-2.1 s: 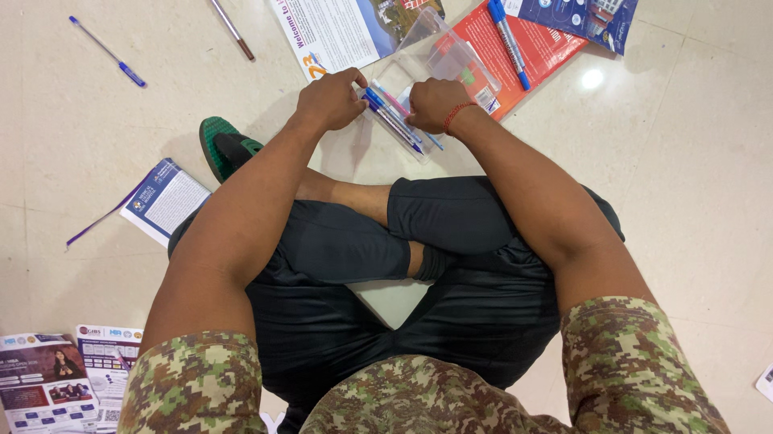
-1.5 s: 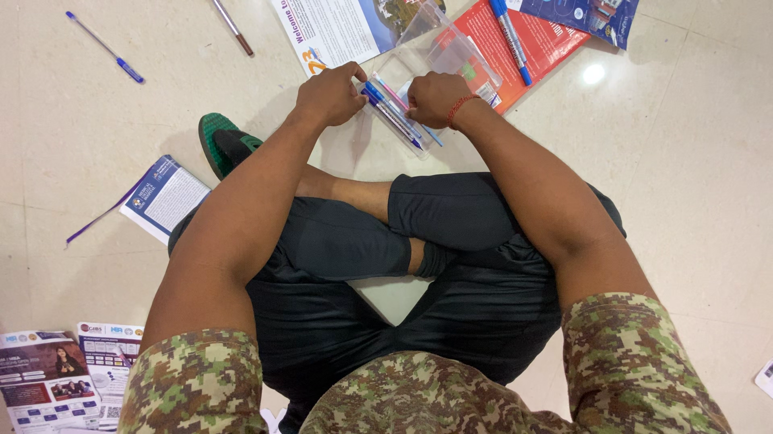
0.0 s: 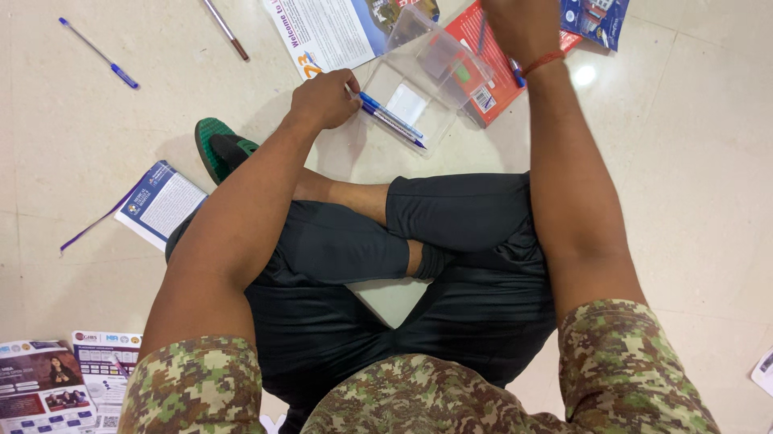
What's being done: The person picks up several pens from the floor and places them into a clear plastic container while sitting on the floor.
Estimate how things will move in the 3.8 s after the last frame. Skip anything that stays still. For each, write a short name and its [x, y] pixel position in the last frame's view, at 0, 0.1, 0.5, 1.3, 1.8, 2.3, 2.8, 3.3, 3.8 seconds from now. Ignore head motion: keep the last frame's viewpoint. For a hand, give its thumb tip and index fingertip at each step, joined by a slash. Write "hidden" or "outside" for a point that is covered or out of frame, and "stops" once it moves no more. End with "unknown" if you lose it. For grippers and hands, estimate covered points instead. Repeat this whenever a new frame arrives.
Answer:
pink and teal pencils: hidden [495, 45] [451, 45] stops
blue-capped white pen: [491, 35] [491, 35] [491, 35] [491, 35] [491, 35] [491, 35] [491, 35] [497, 2] [388, 108]

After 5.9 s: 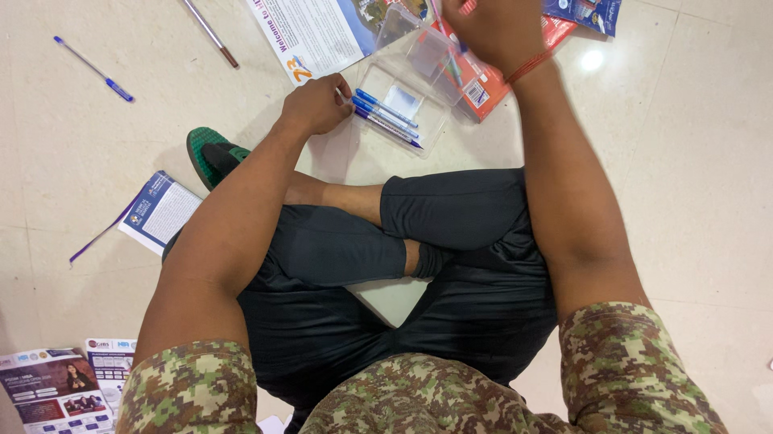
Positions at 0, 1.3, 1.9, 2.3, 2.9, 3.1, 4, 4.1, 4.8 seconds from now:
blue marker: [464, 43] [391, 102] [392, 102] [391, 101] [397, 106] stops
brown marker: [210, 31] [210, 31] [210, 31] [210, 31] [221, 36] [225, 37] outside outside [379, 43]
left hand: [350, 109]/[342, 100] [349, 112]/[342, 99] [350, 112]/[342, 99] [349, 111]/[342, 98] [283, 75]/[257, 65] [283, 69]/[258, 53] [289, 25]/[287, 16] [318, 36]/[311, 22] [369, 112]/[368, 89]
right hand: [455, 4]/[461, 2] [396, 109]/[404, 101] [396, 106]/[401, 102] [395, 106]/[400, 101] [401, 111]/[408, 107] [401, 109]/[408, 108] [379, 83]/[394, 86] [373, 61]/[385, 70] [391, 70]/[398, 63]

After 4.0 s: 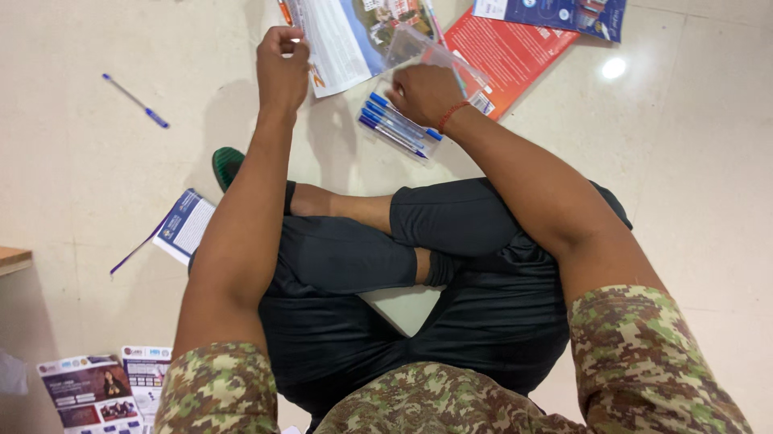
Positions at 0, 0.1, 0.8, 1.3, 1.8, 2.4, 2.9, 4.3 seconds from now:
brown marker: [286, 17] [281, 18] [386, 54] [400, 95] [404, 101] stops
left hand: [304, 43]/[301, 34] [330, 51]/[323, 39] [379, 120]/[378, 99] [373, 121]/[373, 98] stops
right hand: [388, 92]/[403, 95] [381, 72]/[393, 80] [400, 80]/[406, 73] [417, 112]/[427, 105] stops

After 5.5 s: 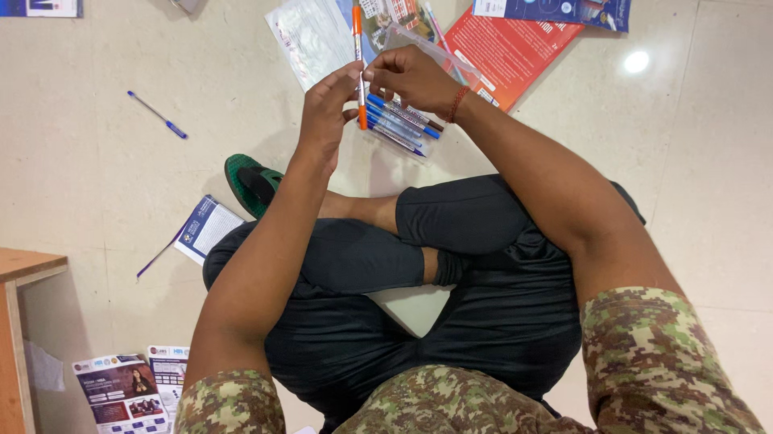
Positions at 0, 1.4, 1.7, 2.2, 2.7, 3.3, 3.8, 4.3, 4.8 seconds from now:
orange marker: [360, 66] [395, 97] [393, 95] [392, 95] [393, 95] [380, 110] stops
left hand: [355, 73]/[365, 65] [383, 125]/[373, 105] [384, 128]/[374, 109] [385, 134]/[379, 113] [382, 132]/[376, 111] [362, 119]/[358, 98] [358, 123]/[353, 104] [358, 115]/[353, 97] unknown
right hand: [367, 72]/[370, 84] [421, 108]/[427, 93] [419, 101]/[423, 92] [417, 97]/[418, 92] [419, 98]/[419, 93] [404, 84]/[406, 78] [430, 51]/[438, 22] [441, 53]/[448, 39] [426, 64]/[448, 44]

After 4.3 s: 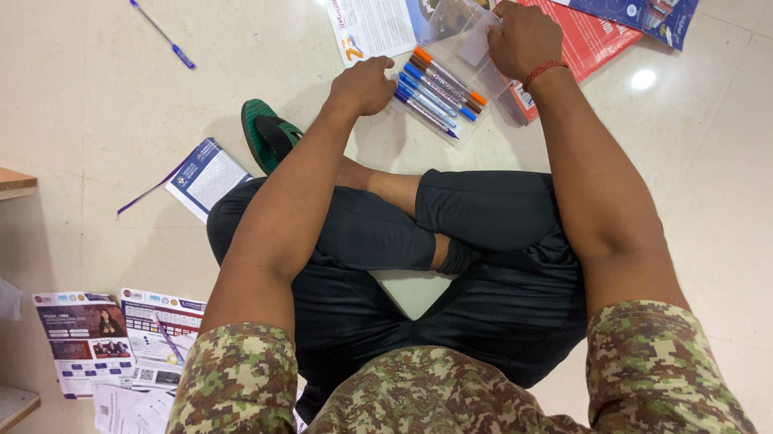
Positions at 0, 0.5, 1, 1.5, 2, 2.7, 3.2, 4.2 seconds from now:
blue ballpoint pen: [163, 34] [164, 30] [165, 27] outside [445, 63] [419, 89] [410, 97] [413, 94]
right hand: [490, 31]/[499, 18] [474, 40]/[499, 23] [470, 37]/[499, 15] outside [412, 60]/[412, 48] [418, 95]/[424, 87] [418, 105]/[427, 101] [413, 105]/[425, 102]

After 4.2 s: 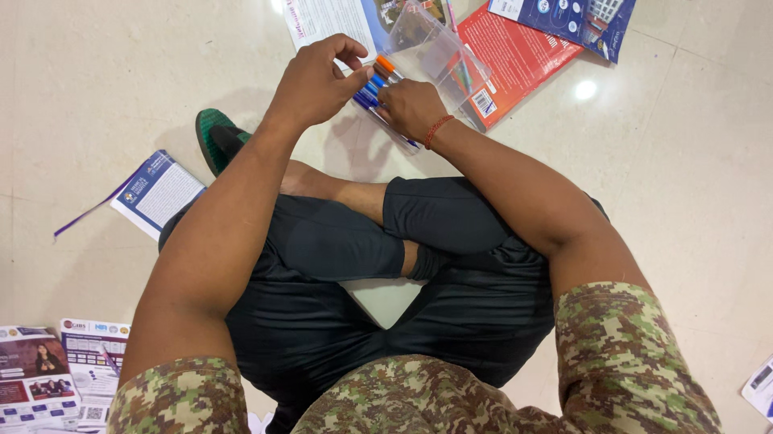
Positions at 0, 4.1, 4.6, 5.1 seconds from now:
left hand: [369, 74]/[362, 58] [414, 178]/[425, 141] [409, 155]/[413, 125] [392, 87]/[388, 67]

